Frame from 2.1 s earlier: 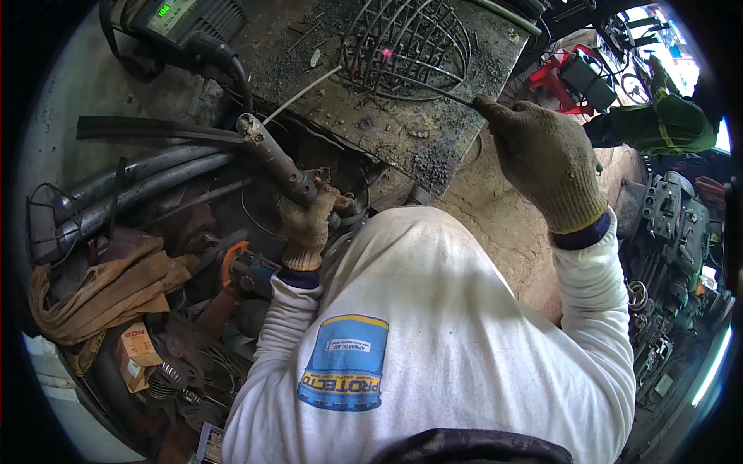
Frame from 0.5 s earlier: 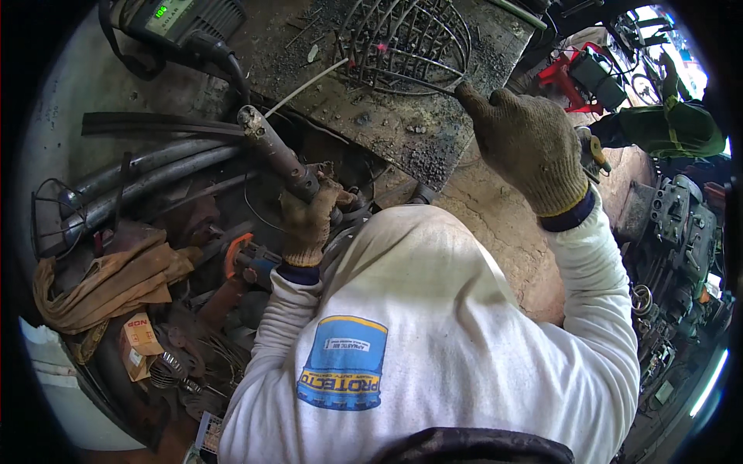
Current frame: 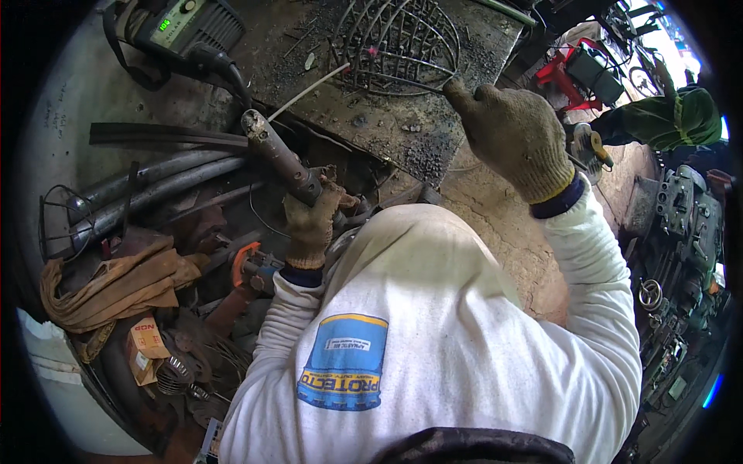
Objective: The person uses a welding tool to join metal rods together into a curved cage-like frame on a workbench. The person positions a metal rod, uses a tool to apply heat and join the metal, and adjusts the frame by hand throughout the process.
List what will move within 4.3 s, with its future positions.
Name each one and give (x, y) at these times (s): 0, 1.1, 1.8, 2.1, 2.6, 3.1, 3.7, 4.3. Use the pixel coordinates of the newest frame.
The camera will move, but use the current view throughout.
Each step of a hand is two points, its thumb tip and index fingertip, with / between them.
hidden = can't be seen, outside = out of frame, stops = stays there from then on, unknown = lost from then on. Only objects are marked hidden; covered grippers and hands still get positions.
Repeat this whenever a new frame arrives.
welding electrode holder: (284, 161) (268, 182) (371, 221) (502, 118) (661, 78) outside outside outside
straight thin metal rod: (432, 89) (454, 24) (484, 41) stops
left hand: (338, 190)/(330, 179) (326, 198)/(315, 184) (412, 227)/(384, 214) (533, 161)/(498, 129) (489, 207)/(478, 181) (417, 273)/(407, 270) (427, 242)/(427, 245) (442, 275)/(431, 264)
right hand: (471, 106)/(466, 93) (475, 45)/(468, 33) (514, 118)/(504, 90) (486, 205)/(476, 165) (622, 96)/(624, 87) outside outside outside

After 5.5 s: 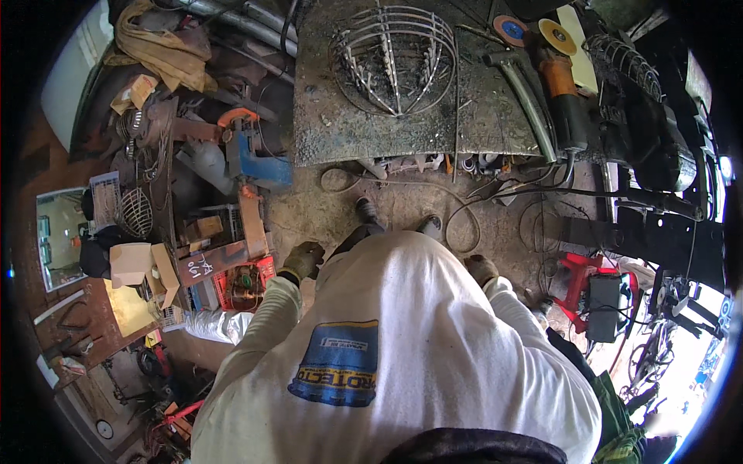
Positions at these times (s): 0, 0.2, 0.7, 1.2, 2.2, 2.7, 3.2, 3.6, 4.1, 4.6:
curved metal rod: hidden hidden hidden hidden hidden (133, 200) (190, 214) (273, 207) (367, 194) (393, 71)
left hand: (323, 248)/(321, 248) (323, 270)/(325, 259) (308, 252)/(309, 253) (293, 281)/(293, 287) (182, 195)/(179, 191) (114, 201)/(119, 197) (165, 178)/(166, 173) (222, 182)/(237, 178) (301, 202)/(312, 197) (322, 103)/(327, 90)
right hand: (459, 266)/(465, 261) (474, 243)/(478, 244) (439, 228)/(442, 221) (410, 229)/(416, 220) (361, 220)/(372, 208) (344, 229)/(356, 215) (207, 211)/(196, 184) (291, 232)/(299, 216) (408, 242)/(408, 220) (448, 101)/(460, 94)

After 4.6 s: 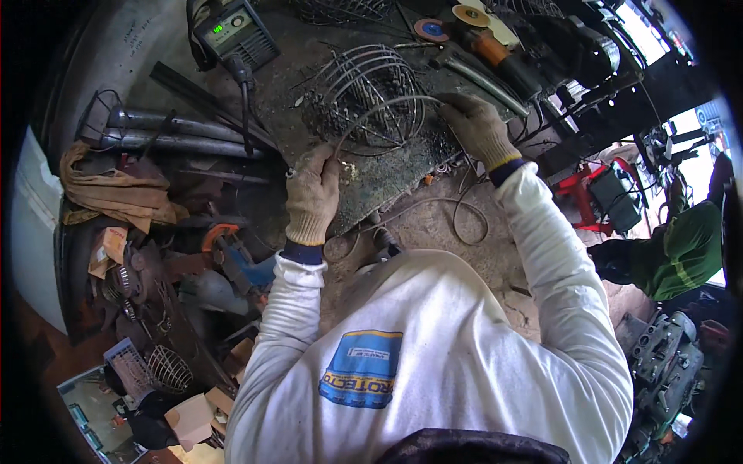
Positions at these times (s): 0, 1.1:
curved metal rod: (383, 104) (363, 99)
right hand: (440, 109)/(440, 100) (414, 87)/(411, 82)

